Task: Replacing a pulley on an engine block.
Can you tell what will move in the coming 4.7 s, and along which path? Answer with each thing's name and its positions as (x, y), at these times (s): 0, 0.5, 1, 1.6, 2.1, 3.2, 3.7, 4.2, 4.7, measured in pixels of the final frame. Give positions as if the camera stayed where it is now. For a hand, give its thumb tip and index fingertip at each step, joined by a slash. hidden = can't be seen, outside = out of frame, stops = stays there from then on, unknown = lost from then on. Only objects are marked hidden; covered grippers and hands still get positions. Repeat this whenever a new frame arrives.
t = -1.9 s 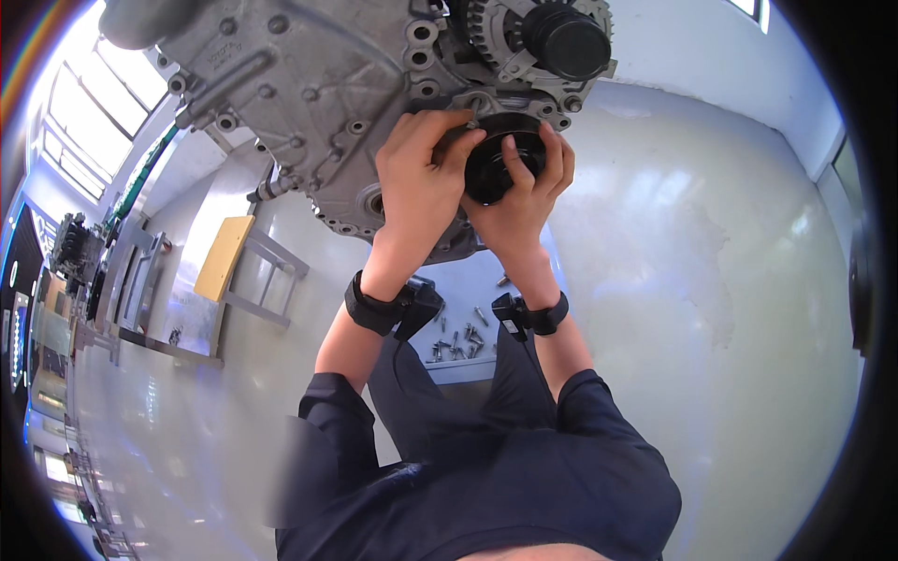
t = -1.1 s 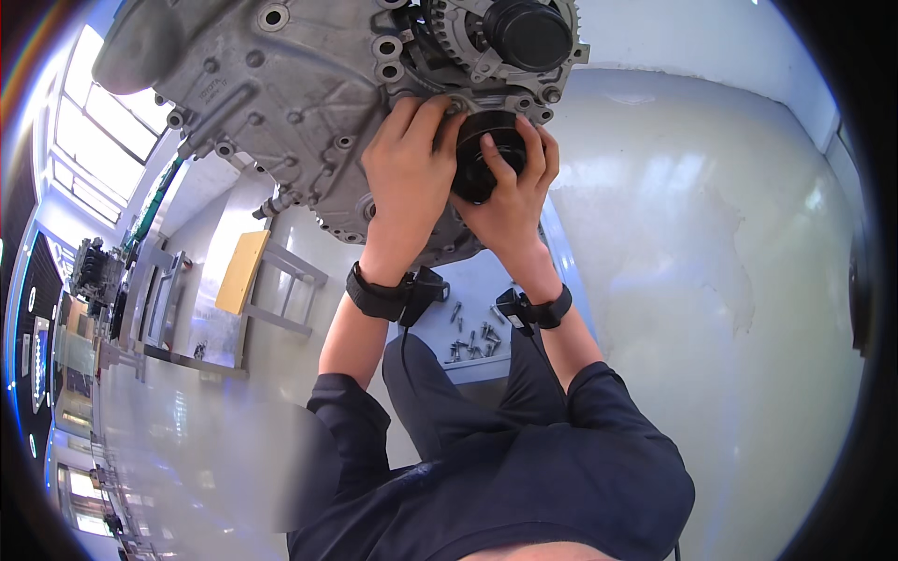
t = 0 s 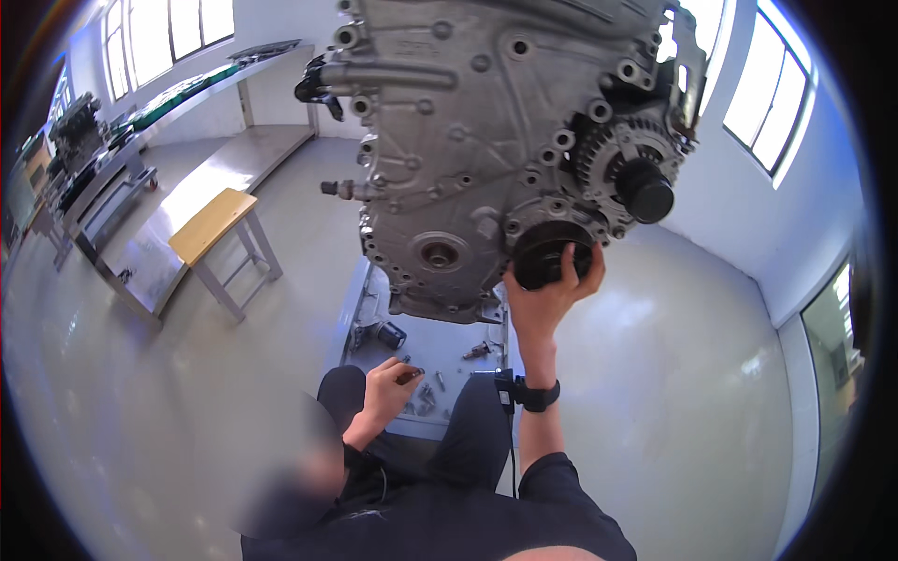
steel bolt: (413, 372) (441, 372) (497, 270) (509, 246) hidden hidden hidden hidden hidden
left hand: (421, 372)/(416, 366) (441, 374)/(440, 365) (490, 283)/(488, 269) (505, 254)/(509, 244) (516, 245)/(518, 233) (505, 242)/(516, 234) (502, 227)/(506, 219) (512, 242)/(515, 232) (499, 244)/(502, 231)
right hand: (515, 262)/(570, 237) (522, 261)/(582, 241) (517, 257)/(572, 237) (514, 250)/(572, 235) (512, 249)/(572, 236) (517, 240)/(577, 229) (519, 247)/(577, 234) (517, 248)/(575, 231) (511, 250)/(563, 231)

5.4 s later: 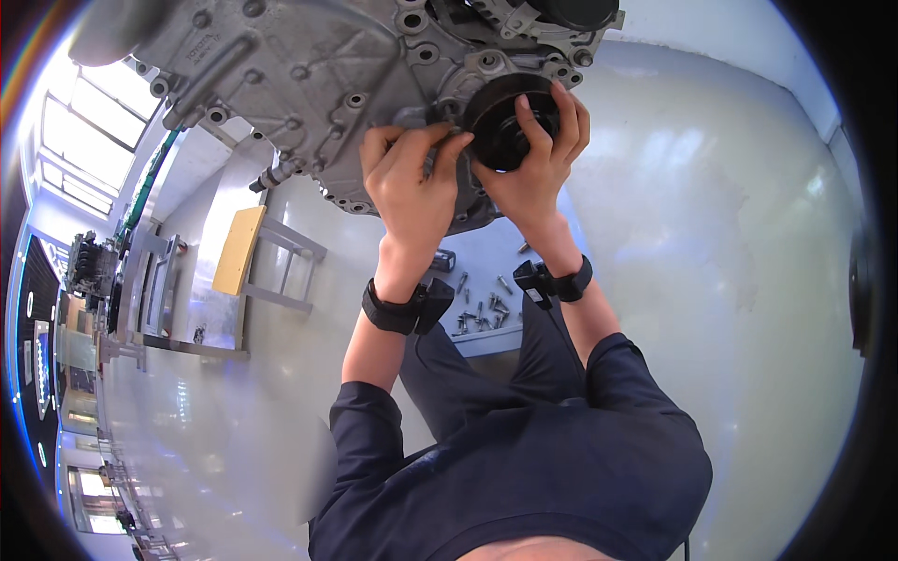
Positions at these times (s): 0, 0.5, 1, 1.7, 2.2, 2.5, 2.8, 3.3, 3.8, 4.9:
black water pump pulley: (512, 122) (508, 114) (507, 106) (505, 101) (506, 101) (506, 99) (506, 98) (505, 94) (508, 99) (517, 96)
steel bolt: (457, 130) (446, 117) (446, 105) (440, 96) (438, 98) (441, 89) (440, 97) (441, 95) (444, 91) (468, 96)
left hand: (463, 136)/(447, 124) (447, 128)/(438, 120) (449, 132)/(449, 115) (442, 123)/(442, 105) (442, 114)/(429, 107) (439, 106)/(436, 94) (437, 105)/(424, 101) (433, 108)/(429, 103) (434, 112)/(436, 105) (521, 131)/(489, 149)
right hand: (484, 142)/(512, 98) (480, 136)/(499, 92) (480, 130)/(501, 84) (475, 123)/(495, 76) (476, 122)/(501, 75) unknown

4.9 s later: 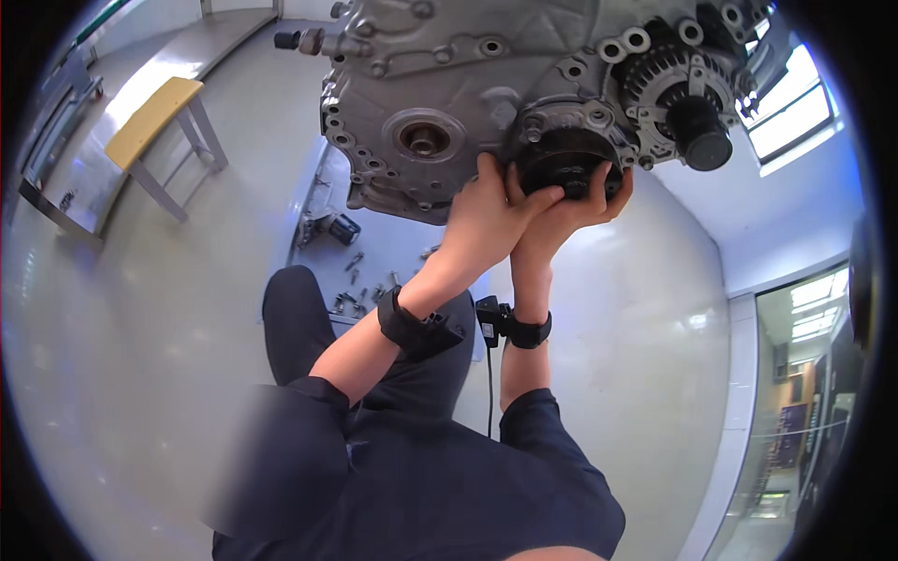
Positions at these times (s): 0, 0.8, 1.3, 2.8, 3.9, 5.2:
left hand: (556, 191)/(506, 180) (563, 190)/(512, 172) (553, 200)/(512, 169) (568, 182)/(569, 174) stops
right hand: (517, 162)/(604, 159) (558, 154)/(585, 141) (545, 144)/(559, 138) (553, 126)/(579, 119) (544, 141)/(558, 140) (546, 126)/(560, 126)

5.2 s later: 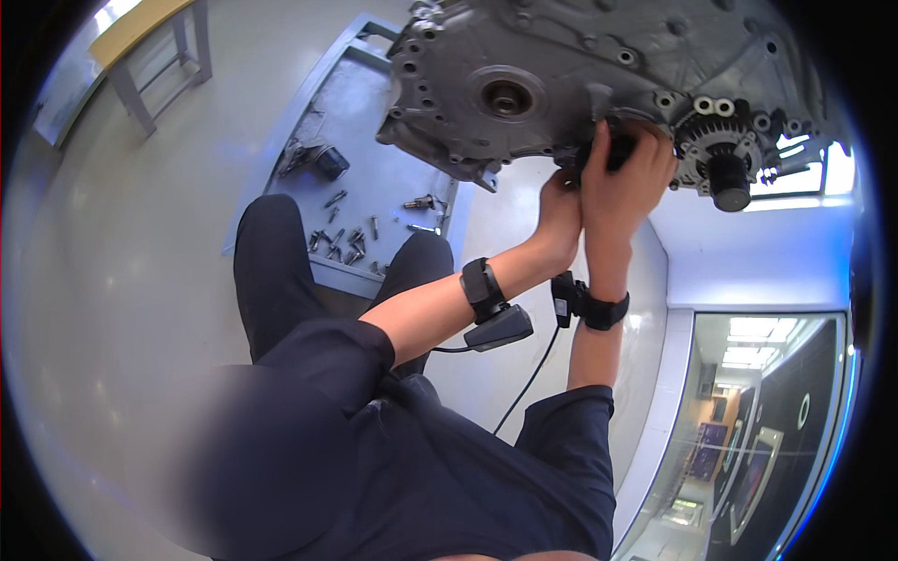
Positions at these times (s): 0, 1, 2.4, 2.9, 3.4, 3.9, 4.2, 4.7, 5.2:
black water pump pulley: (612, 153) (610, 154) (617, 157) (608, 150) (610, 153) (612, 157) (614, 158) (602, 159) (590, 156)
left hand: (591, 180)/(593, 167) (600, 178)/(601, 168) (597, 183)/(602, 173) (599, 178)/(605, 172) (596, 179)/(601, 168) (597, 174)/(599, 166) (593, 162)/(597, 160) (586, 156)/(568, 175) (591, 120)/(597, 109)
right hand: (609, 125)/(622, 130) (605, 124)/(620, 130) (606, 128)/(621, 136) (608, 128)/(623, 130) (605, 128)/(616, 128) (606, 135)/(615, 124) (619, 155)/(659, 156) (591, 178)/(613, 165) (591, 187)/(613, 184)

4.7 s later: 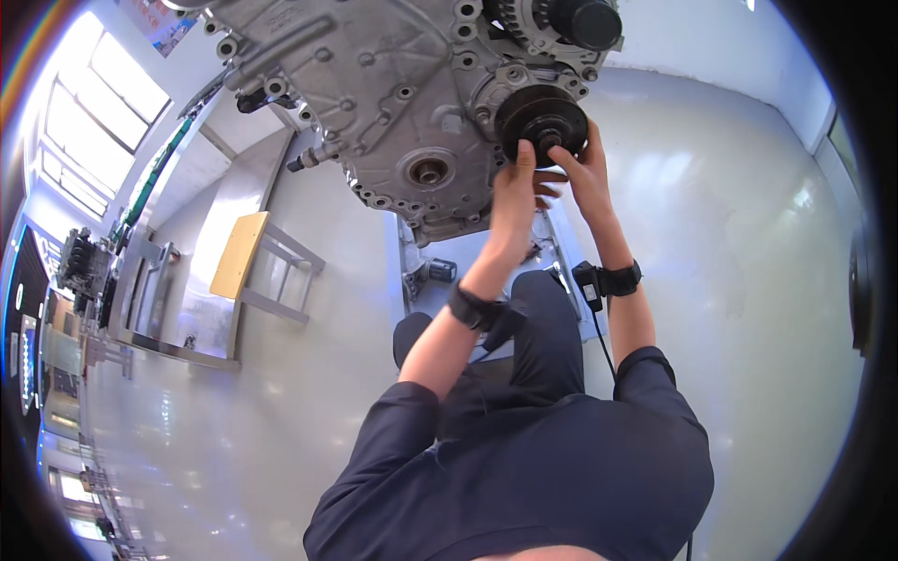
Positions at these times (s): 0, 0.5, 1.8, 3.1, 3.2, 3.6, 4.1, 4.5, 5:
black water pump pulley: (540, 125) (531, 134) (519, 128) (516, 124) (520, 123) (518, 122) (520, 127) (528, 128) (541, 116)
left hand: (515, 143)/(537, 162) (475, 128)/(463, 120) (448, 130)/(449, 125) (445, 129)/(451, 120) (445, 127)/(453, 115) (458, 129)/(454, 117) (448, 136)/(453, 124) (465, 136)/(460, 126) (496, 142)/(482, 127)
right hand: (547, 148)/(565, 113) (548, 156)/(582, 125) (547, 133)/(559, 133) (542, 128)/(558, 132) (545, 127)/(559, 130) (545, 128)/(558, 131) (546, 133)/(561, 134) (552, 131)/(562, 132) (564, 124)/(563, 126)

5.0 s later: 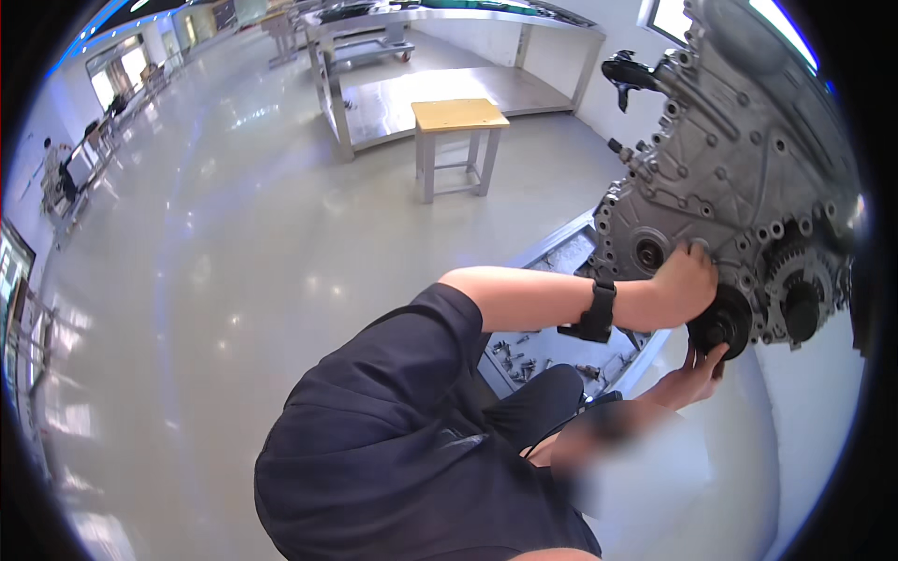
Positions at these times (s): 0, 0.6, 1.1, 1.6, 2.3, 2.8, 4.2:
left hand: (693, 297)/(699, 281) (714, 267)/(702, 299) (718, 269)/(717, 289) (716, 272)/(711, 288) (714, 283)/(704, 295) (698, 286)/(689, 287) (680, 265)/(691, 260)

